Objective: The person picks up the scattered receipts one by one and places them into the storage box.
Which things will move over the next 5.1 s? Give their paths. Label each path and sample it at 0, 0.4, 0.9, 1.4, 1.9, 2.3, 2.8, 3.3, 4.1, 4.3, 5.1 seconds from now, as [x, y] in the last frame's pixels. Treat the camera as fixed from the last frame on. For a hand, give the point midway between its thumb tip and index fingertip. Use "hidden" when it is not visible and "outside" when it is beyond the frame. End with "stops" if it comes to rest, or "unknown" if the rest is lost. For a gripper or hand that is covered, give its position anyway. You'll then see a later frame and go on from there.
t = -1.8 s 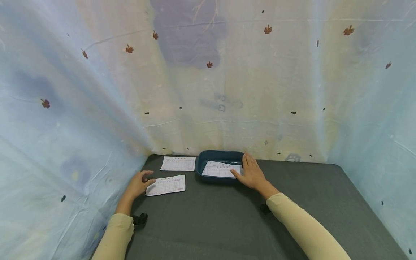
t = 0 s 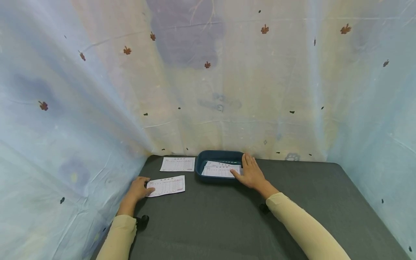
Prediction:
white paper receipt: [166, 186] [166, 186] [167, 185] [168, 184] [175, 173] [175, 168] [172, 158] [183, 157] [201, 159] [205, 160] [216, 166]
left hand: [147, 185] [148, 186] [149, 186] [149, 183] [154, 174] [154, 169] [151, 161] [162, 158] [183, 156] [187, 157] [199, 159]

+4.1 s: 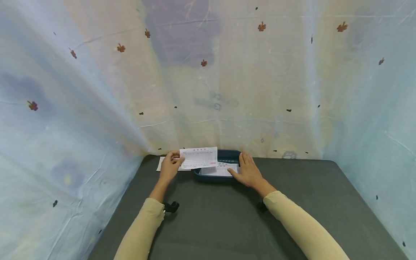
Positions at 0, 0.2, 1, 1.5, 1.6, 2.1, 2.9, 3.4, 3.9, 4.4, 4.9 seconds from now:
white paper receipt: [198, 158] [202, 159] [213, 165] [215, 166] [215, 167] [217, 170] stops
left hand: [180, 156] [184, 156] [196, 159] [198, 158] [196, 158] [184, 159] [166, 163] [161, 165] stops

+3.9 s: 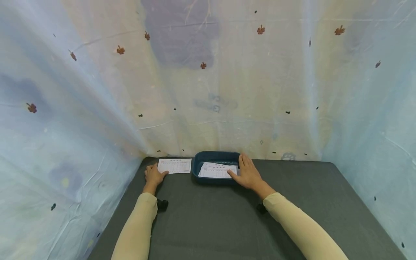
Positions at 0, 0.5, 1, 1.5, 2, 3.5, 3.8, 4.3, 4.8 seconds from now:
white paper receipt: [174, 166] [174, 166] [174, 166] [174, 166] [173, 167] [175, 155] [183, 155] [195, 159] [207, 162]
left hand: [158, 168] [159, 169] [158, 169] [156, 169] [151, 169] [153, 158] [161, 157] [174, 159] [186, 160]

